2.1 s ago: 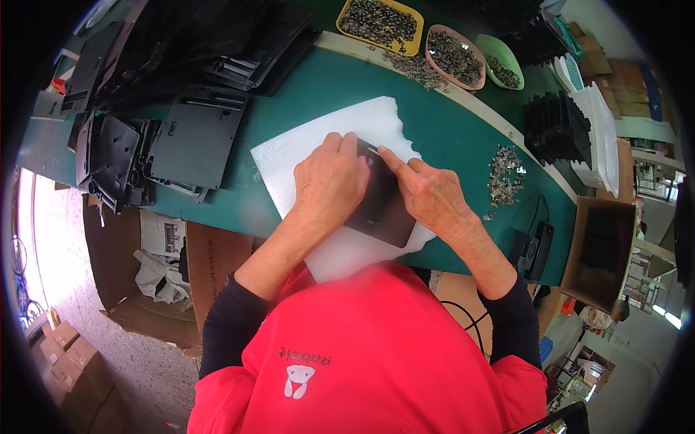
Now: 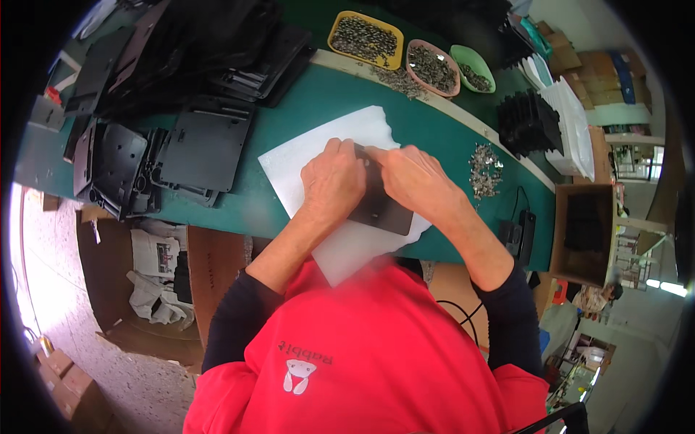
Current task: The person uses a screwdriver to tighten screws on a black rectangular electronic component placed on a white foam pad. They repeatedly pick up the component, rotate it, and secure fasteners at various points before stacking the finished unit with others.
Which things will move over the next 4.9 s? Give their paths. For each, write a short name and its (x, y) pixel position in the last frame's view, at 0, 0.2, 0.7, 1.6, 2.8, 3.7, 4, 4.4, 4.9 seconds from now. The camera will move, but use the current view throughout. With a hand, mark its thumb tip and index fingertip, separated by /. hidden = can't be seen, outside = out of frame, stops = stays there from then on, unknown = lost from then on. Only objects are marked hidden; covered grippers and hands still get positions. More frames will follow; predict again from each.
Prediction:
black rectangular plastic panel: (375, 193) (369, 195) (371, 196) (377, 192) (366, 194) (390, 186) (384, 186) (378, 179) (376, 175)
white foam pad: (337, 191) (337, 191) (337, 191) (337, 191) (351, 199) (342, 193) (342, 193) (342, 205) (336, 203)
small yellow-handled screwdriver: hidden hidden hidden hidden (444, 137) (438, 130) (441, 160) (436, 161) (435, 161)
left hand: (358, 164)/(349, 147) (358, 164)/(348, 148) (358, 166)/(349, 150) (359, 165)/(351, 147) (378, 161)/(395, 149) (391, 202)/(385, 146) (381, 187)/(377, 146) (388, 164)/(382, 136) (386, 154)/(384, 138)
right hand: (388, 167)/(374, 156) (389, 180)/(375, 156) (389, 182)/(376, 154) (392, 164)/(384, 164) (433, 133)/(430, 130) (421, 137)/(420, 140) (417, 165)/(416, 161) (421, 173)/(420, 169) (419, 171)/(417, 172)

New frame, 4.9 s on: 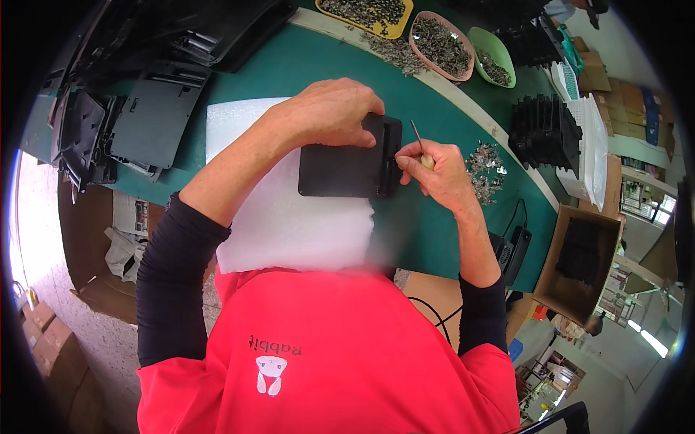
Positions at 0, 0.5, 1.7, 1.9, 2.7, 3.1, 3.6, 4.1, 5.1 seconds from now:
black rectangular plastic panel: (349, 158) (349, 161) (326, 178) (325, 177) (327, 176) (326, 176) (334, 183) (339, 169) (333, 161)
small yellow-handled screwdriver: (424, 152) (400, 159) hidden hidden hidden hidden (407, 91) (377, 22) (364, 17)
left hand: (363, 135)/(366, 116) (364, 144)/(370, 117) (322, 149)/(298, 109) (322, 149)/(298, 109) (323, 147)/(302, 108) (326, 145)/(304, 106) (339, 157)/(340, 108) (344, 148)/(341, 113) (350, 89)/(345, 80)
right hand: (402, 161)/(400, 161) (394, 163)/(397, 159) (381, 162)/(360, 137) (386, 163)/(361, 137) (387, 162)/(352, 136) (370, 167)/(354, 142) (407, 98)/(407, 108) (394, 31)/(392, 30) (372, 24)/(371, 23)

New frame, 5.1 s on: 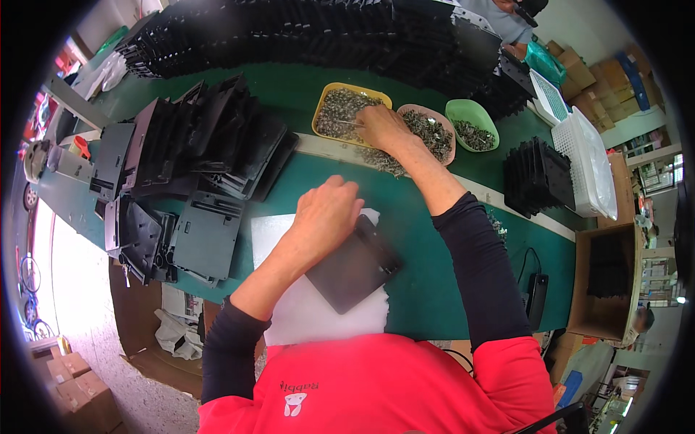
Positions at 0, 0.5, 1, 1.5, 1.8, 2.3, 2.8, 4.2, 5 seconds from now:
small yellow-handled screwdriver: (356, 124) (369, 142) (388, 171) (386, 212) (391, 235) (379, 250) (378, 252) (354, 232) (388, 231)
small metal clip: hidden hidden (362, 187) (358, 219) hidden hidden hidden hidden hidden
left hand: (354, 204)/(349, 196) (352, 193)/(349, 192) (358, 195)/(359, 191) (353, 224)/(352, 225) (340, 233)/(338, 234) (341, 232)/(339, 230) (342, 231)/(341, 228) (339, 239)/(334, 227) (347, 223)/(340, 219)
right hand: (364, 129)/(363, 127) (376, 121)/(375, 119) (368, 186)/(368, 188) (366, 225)/(369, 220) (384, 241)/(390, 236) (371, 255)/(377, 251) (370, 256)/(377, 251) (365, 227)/(365, 222) (369, 240)/(371, 228)

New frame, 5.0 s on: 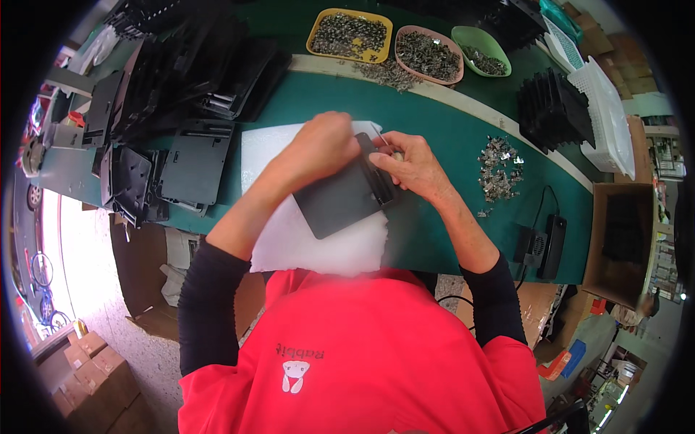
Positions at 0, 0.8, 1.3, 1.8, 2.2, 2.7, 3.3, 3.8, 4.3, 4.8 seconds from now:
small yellow-handled screwdriver: (392, 150) (387, 159) (418, 135) (414, 86) (413, 87) (407, 90) (412, 89) (403, 100) (389, 124) (388, 162)
left hand: (346, 139)/(339, 137) (339, 56)/(340, 57) (344, 58)/(348, 54) (373, 76)/(378, 72) (368, 79)/(374, 74) (368, 84)/(374, 79) (364, 55)/(363, 56) (345, 57)/(340, 52) (355, 99)/(357, 101) (343, 150)/(341, 148)
right hand: (371, 158)/(374, 147) (371, 162)/(371, 152) (390, 134)/(387, 131) (380, 80)/(381, 79) (378, 83)/(377, 81) (378, 84)/(376, 87) (390, 83)/(388, 90) (384, 89)/(386, 91) (363, 106)/(362, 110) (372, 163)/(377, 153)

